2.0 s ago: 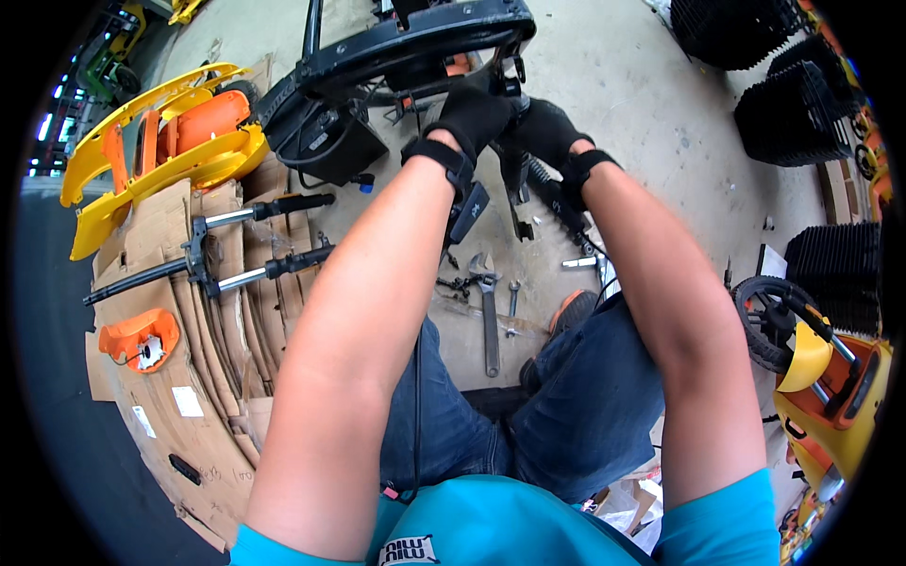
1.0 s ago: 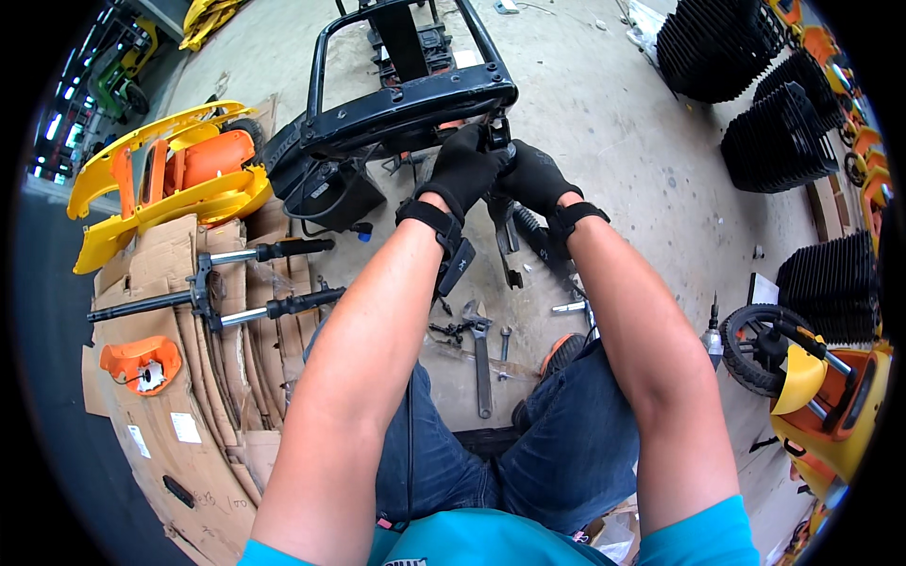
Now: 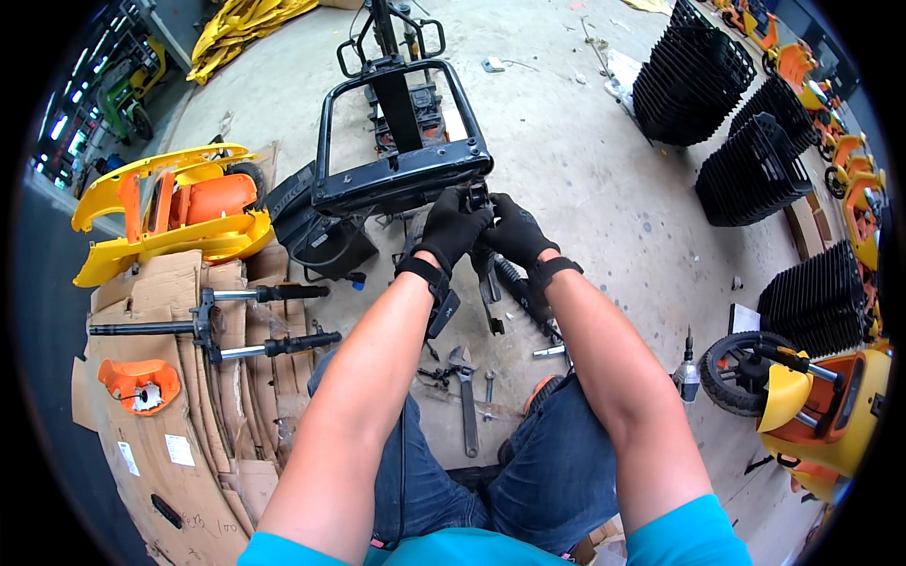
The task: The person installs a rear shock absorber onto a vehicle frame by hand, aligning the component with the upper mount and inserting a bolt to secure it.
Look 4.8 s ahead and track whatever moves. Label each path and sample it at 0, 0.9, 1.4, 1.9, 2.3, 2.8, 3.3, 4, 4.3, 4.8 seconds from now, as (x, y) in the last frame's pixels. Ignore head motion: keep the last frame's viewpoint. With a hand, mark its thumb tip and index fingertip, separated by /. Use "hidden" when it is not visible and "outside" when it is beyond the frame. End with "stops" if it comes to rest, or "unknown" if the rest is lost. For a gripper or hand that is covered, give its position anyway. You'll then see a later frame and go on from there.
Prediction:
dark metal bolt: hidden hidden hidden hidden hidden hidden (534, 278) (503, 276) (481, 274) (500, 246)
left hand: (487, 211)/(479, 200) (471, 233)/(449, 206) (414, 295)/(401, 257) (389, 302)/(375, 261) (384, 299)/(370, 263) (372, 292)/(364, 279) (400, 296)/(387, 272) (456, 218)/(471, 215) (469, 283)/(477, 264) (484, 262)/(493, 229)
right hand: (472, 233)/(487, 201) (512, 260)/(517, 214) (490, 324)/(495, 320) (465, 370)/(461, 356) (443, 366)/(441, 359) (442, 374)/(439, 368) (551, 276)/(552, 272) (471, 239)/(472, 235) (506, 258)/(499, 277) (521, 236)/(513, 261)

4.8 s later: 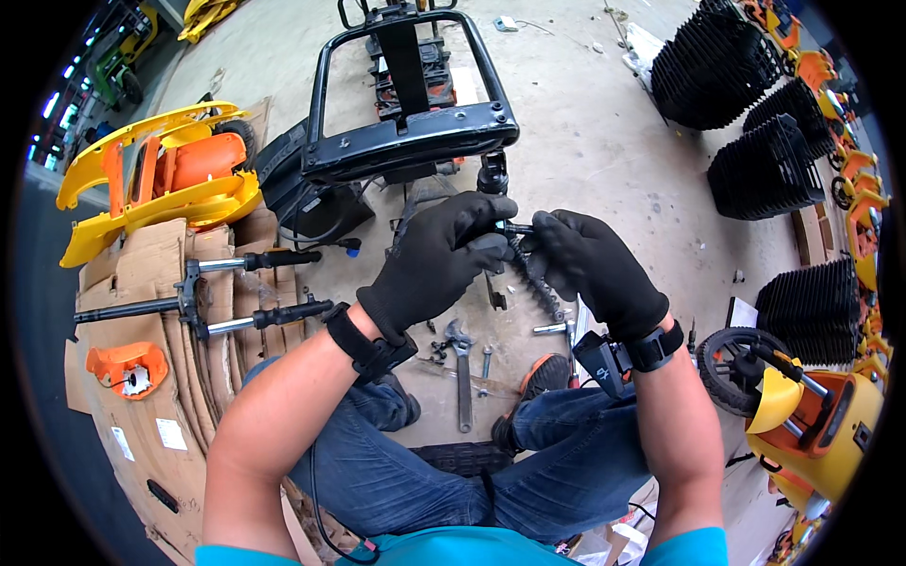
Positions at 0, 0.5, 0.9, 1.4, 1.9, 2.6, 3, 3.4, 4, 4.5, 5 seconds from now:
dark metal bolt: (518, 228) (500, 222) (504, 226) (505, 228) (498, 222) (501, 214) (501, 215) (495, 210) (489, 198) (494, 202) (531, 184)
left hand: (499, 245)/(511, 208) (486, 234)/(495, 208) (486, 238)/(495, 213) (488, 239)/(495, 221) (485, 231)/(493, 211) (485, 218)/(492, 204) (485, 211)/(493, 202) (479, 203)/(488, 201) (483, 208)/(490, 196) (484, 200)/(489, 209) (461, 193)/(469, 200)
right hand: (543, 219)/(531, 245) (524, 210)/(510, 228) (522, 211)/(512, 220) (514, 213)/(508, 226) (513, 211)/(508, 228) (517, 209)/(512, 214) (514, 208)/(512, 221) (511, 207)/(503, 201) (513, 192)/(504, 196) (510, 196)/(501, 196) (546, 179)/(540, 181)

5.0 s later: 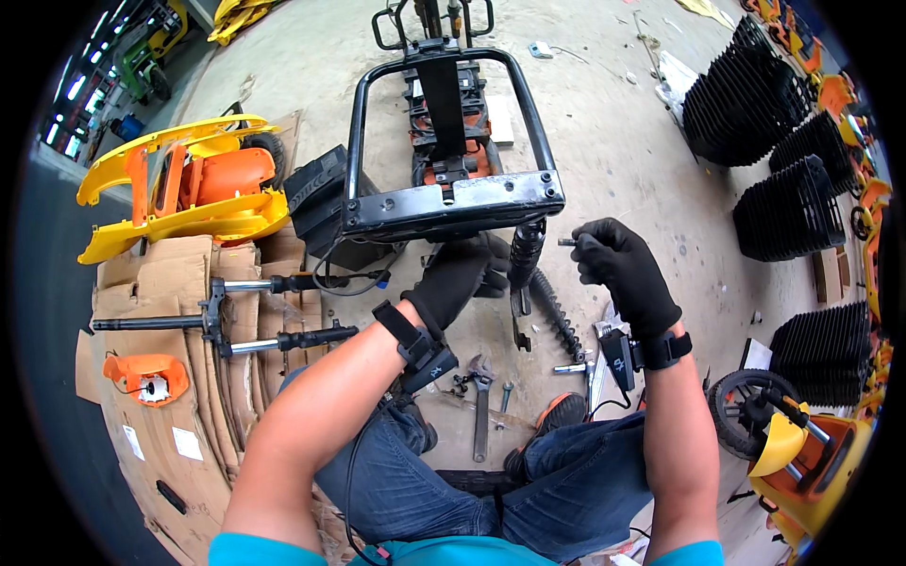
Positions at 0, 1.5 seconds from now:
dark metal bolt: (568, 242) (552, 223)
left hand: (497, 245)/(504, 251) (532, 265)/(528, 253)
right hand: (583, 239)/(576, 239) (571, 214)/(560, 224)

